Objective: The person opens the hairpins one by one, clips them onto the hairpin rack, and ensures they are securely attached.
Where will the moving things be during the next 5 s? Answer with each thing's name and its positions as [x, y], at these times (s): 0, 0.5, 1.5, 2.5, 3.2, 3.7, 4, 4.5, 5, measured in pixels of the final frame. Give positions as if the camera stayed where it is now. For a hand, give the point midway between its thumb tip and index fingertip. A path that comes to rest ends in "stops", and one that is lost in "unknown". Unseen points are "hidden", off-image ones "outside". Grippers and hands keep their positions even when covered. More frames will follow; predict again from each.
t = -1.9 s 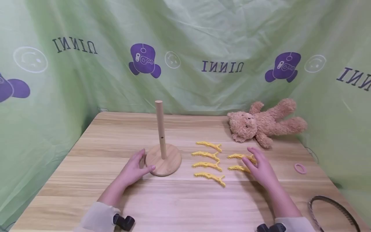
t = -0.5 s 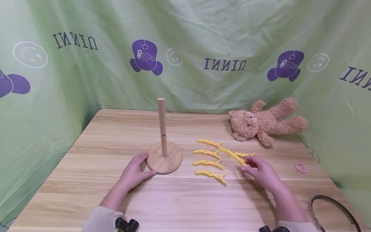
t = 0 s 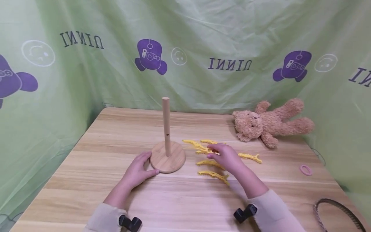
yellow hair clip: [198, 147] [174, 149] [170, 151] stops
yellow hair clip: [249, 157] [249, 157] [249, 157] [249, 157] [247, 156] [247, 152] [240, 147] [208, 143] [182, 143]
right hand: [208, 152] [183, 152] [183, 148] [250, 151] [256, 158] [257, 156] [250, 154] [218, 151] [190, 148]

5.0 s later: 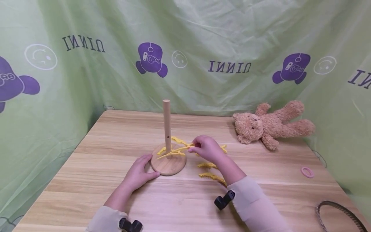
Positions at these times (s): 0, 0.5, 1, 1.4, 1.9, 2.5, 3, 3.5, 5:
yellow hair clip: [182, 145] [171, 145] [171, 147] stops
yellow hair clip: [213, 177] [213, 177] [213, 177] [213, 177] [213, 177] [213, 177] [213, 177] [215, 177] [183, 141]
right hand: [191, 150] [180, 150] [180, 151] [180, 151] [187, 148] [215, 163] [225, 180] [225, 185] [192, 144]

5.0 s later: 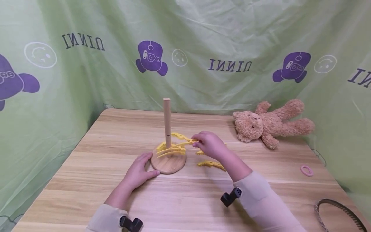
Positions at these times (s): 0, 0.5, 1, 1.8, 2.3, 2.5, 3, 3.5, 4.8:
yellow hair clip: [184, 140] [171, 141] [171, 143] stops
yellow hair clip: [212, 164] [212, 164] [212, 164] [212, 164] [212, 164] [212, 164] [212, 164] [213, 165] [206, 143]
right hand: [192, 143] [180, 144] [180, 145] [181, 143] [198, 145] [207, 150] [220, 161] [222, 166] [218, 146]

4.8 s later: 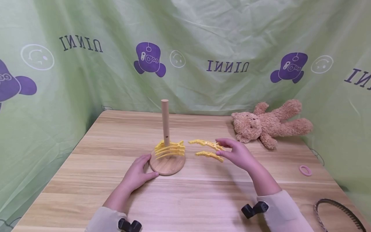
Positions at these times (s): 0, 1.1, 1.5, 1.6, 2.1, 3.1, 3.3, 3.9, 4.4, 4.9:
yellow hair clip: [205, 143] [170, 139] [169, 141] stops
yellow hair clip: [209, 155] [209, 155] [209, 155] [209, 155] [209, 155] [209, 155] [209, 155] [209, 154] [209, 153] [208, 140]
right hand: [217, 147] [181, 140] [180, 142] [180, 143] [180, 142] [216, 153] [219, 155] [220, 157] [220, 157] [219, 144]

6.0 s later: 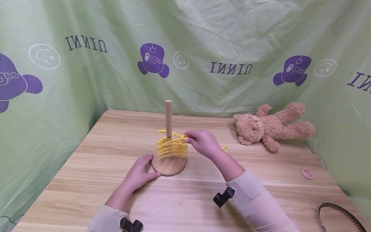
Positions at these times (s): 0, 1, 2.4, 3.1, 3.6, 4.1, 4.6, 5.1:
yellow hair clip: [224, 148] [224, 148] [224, 148] [216, 147] [216, 148] [209, 137] [195, 137] [176, 135]
right hand: [184, 138] [182, 140] [220, 146] [224, 148] [224, 148] [218, 138] [203, 135] [187, 135]

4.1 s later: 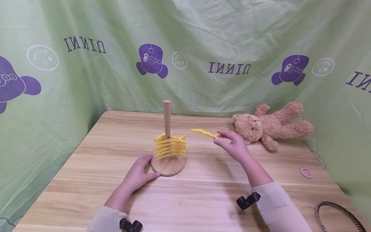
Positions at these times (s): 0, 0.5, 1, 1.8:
yellow hair clip: [205, 133] [189, 130] [173, 131] hidden
right hand: [217, 137] [202, 135] [185, 135] unknown

